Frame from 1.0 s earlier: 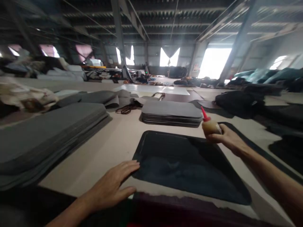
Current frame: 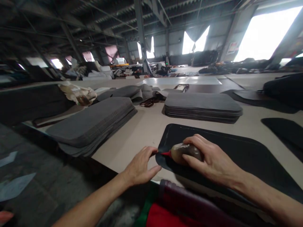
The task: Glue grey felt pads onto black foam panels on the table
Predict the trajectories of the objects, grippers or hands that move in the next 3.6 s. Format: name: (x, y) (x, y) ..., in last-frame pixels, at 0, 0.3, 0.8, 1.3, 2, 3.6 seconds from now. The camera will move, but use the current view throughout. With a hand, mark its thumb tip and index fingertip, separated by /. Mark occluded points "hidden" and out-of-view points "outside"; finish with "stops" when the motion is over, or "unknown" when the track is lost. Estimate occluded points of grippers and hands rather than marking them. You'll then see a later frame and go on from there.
glue bottle with red nozzle: (184, 153) (181, 152) (176, 150) (175, 148) (174, 147) outside
right hand: (187, 154)/(184, 148) (183, 153)/(181, 148) (179, 147)/(178, 144) (177, 144)/(178, 142) (176, 143)/(178, 142) outside/(301, 171)

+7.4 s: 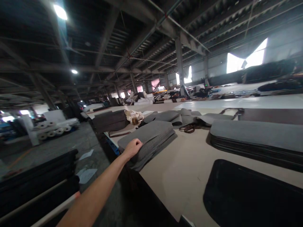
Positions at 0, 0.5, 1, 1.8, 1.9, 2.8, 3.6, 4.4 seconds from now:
grey felt pad: (148, 133) (146, 127) (153, 136) (168, 166) (169, 166) (279, 172) (292, 225) (288, 223)
left hand: (143, 143)/(141, 144) (132, 131)/(130, 131) (139, 146)/(139, 147) (140, 176)/(133, 175) (141, 178)/(136, 179) (209, 164)/(204, 158) (218, 182)/(211, 181) (217, 182)/(208, 183)

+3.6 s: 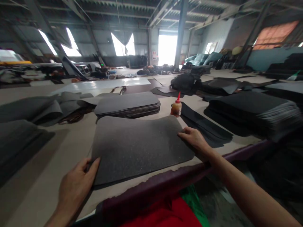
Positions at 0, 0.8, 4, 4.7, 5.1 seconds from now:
grey felt pad: (141, 147) (140, 147) (150, 148) stops
left hand: (97, 160)/(95, 162) (97, 160)/(94, 166) (109, 138)/(104, 140) (109, 133)/(106, 134) (115, 137)/(113, 130)

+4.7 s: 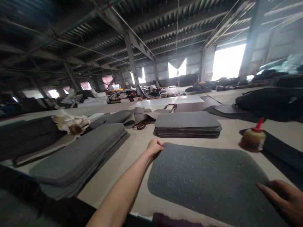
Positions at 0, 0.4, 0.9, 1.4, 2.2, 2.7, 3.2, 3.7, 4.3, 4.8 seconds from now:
left hand: (163, 145)/(161, 145) (170, 151)/(169, 144) (185, 169)/(186, 159) (184, 168)/(185, 159) (182, 166)/(185, 159) (184, 166)/(185, 160) (183, 166)/(185, 159) (182, 166)/(184, 160) (185, 179)/(190, 174) (187, 197)/(191, 181)

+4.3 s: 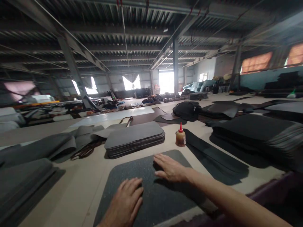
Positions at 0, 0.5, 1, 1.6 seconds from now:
left hand: (139, 198)/(143, 189) (142, 219)/(144, 198) (143, 220)/(145, 194) (101, 217)/(102, 199)
right hand: (156, 176)/(154, 159) (166, 176)/(158, 163) (164, 158)/(161, 149) (182, 165)/(182, 157)

